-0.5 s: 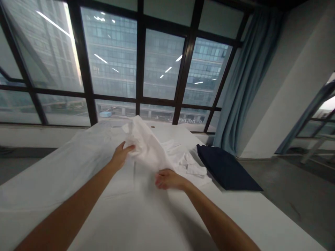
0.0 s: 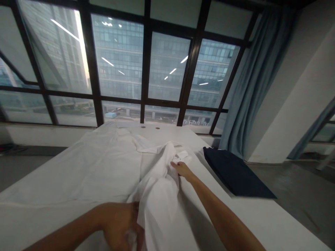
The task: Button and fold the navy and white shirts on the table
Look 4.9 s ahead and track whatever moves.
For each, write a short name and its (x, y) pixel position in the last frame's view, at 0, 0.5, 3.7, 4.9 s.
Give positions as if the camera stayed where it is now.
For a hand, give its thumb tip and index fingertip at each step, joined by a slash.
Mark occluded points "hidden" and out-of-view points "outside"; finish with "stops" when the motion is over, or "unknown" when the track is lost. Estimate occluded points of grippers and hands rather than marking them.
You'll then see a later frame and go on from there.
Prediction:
white button-up shirt: (160, 199) (172, 205) (147, 184) (146, 194)
left hand: (133, 246)/(140, 245) (181, 177)/(174, 170) (134, 149)/(135, 149) (146, 171)/(145, 174)

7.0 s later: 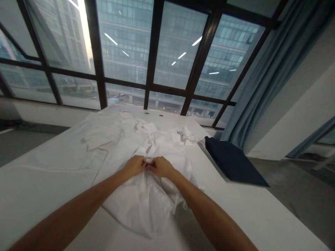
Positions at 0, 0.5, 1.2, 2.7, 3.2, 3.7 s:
white button-up shirt: (149, 181) (149, 185) (146, 180) (113, 129) (107, 145) (86, 162)
right hand: (148, 168)/(151, 170) (149, 167)/(150, 169) (148, 162)/(150, 166) (177, 108)/(180, 110) (160, 136)/(162, 133) (224, 146)/(225, 149)

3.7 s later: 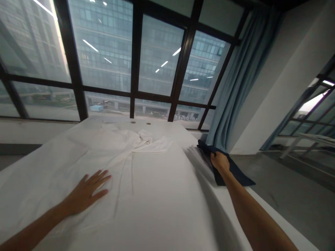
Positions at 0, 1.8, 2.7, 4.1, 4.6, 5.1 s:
navy shirt: (228, 167) (149, 211) (145, 200) (142, 200) stops
left hand: (105, 189)/(110, 177) (99, 146)/(100, 144) (80, 151)/(76, 154) (137, 166)/(136, 172) (138, 169)/(136, 174) (137, 163)/(133, 173)
right hand: (212, 153)/(213, 155) (180, 167)/(179, 165) (189, 155)/(189, 153) (141, 168)/(141, 171) (140, 171)/(141, 174) (140, 179)/(142, 181)

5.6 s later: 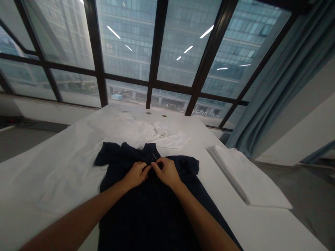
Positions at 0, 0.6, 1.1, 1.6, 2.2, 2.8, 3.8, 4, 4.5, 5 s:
left hand: (152, 166)/(147, 175) (149, 164)/(144, 171) (153, 166)/(146, 171) (154, 168)/(148, 171) (152, 170)/(148, 172) (152, 169)/(148, 173) (153, 163)/(150, 166) (153, 164)/(150, 166) (153, 167)/(148, 171) (153, 166)/(150, 168)

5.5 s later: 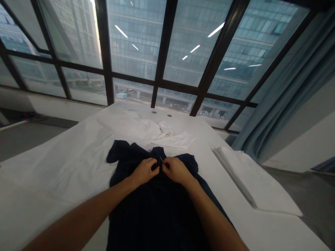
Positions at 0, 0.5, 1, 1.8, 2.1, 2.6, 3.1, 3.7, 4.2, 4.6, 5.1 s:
left hand: (158, 167)/(155, 170) (159, 165)/(155, 169) (160, 164)/(155, 168) (160, 165)/(158, 166) (160, 167)/(159, 167) (160, 164)/(158, 165) (157, 149)/(154, 153) (166, 164)/(164, 162) (163, 166)/(164, 168) (157, 159)/(156, 162) (138, 166)/(140, 158)
right hand: (164, 165)/(163, 168) (163, 162)/(164, 167) (161, 160)/(162, 166) (161, 160)/(160, 165) (160, 160)/(161, 165) (160, 159)/(160, 164) (169, 151)/(171, 158) (170, 163)/(172, 169) (166, 168)/(169, 172) (176, 165)/(177, 170) (186, 171)/(184, 162)

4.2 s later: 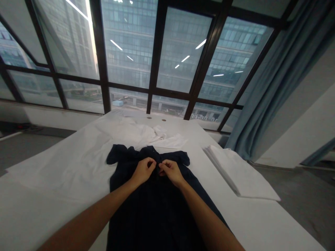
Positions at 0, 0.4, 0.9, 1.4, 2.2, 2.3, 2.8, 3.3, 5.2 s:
navy shirt: (155, 199) (155, 199) (155, 201) (97, 153) (94, 144) stops
second white shirt: (240, 174) (240, 174) (240, 174) (240, 174) (246, 172) (246, 172) (230, 141) (165, 176) (162, 179)
left hand: (156, 162)/(157, 164) (150, 157)/(150, 160) (134, 164)/(136, 158) (89, 83)/(88, 84) (140, 152)/(138, 144) (139, 151)/(138, 144) (156, 144)/(159, 143) (166, 187)/(167, 185) (156, 139)/(151, 147)
right hand: (158, 164)/(161, 168) (168, 161)/(169, 165) (178, 167)/(177, 160) (159, 120)/(162, 119) (225, 165)/(225, 167) (226, 165)/(225, 167) (204, 153)/(201, 153) (185, 169)/(185, 168) (181, 144)/(184, 151)

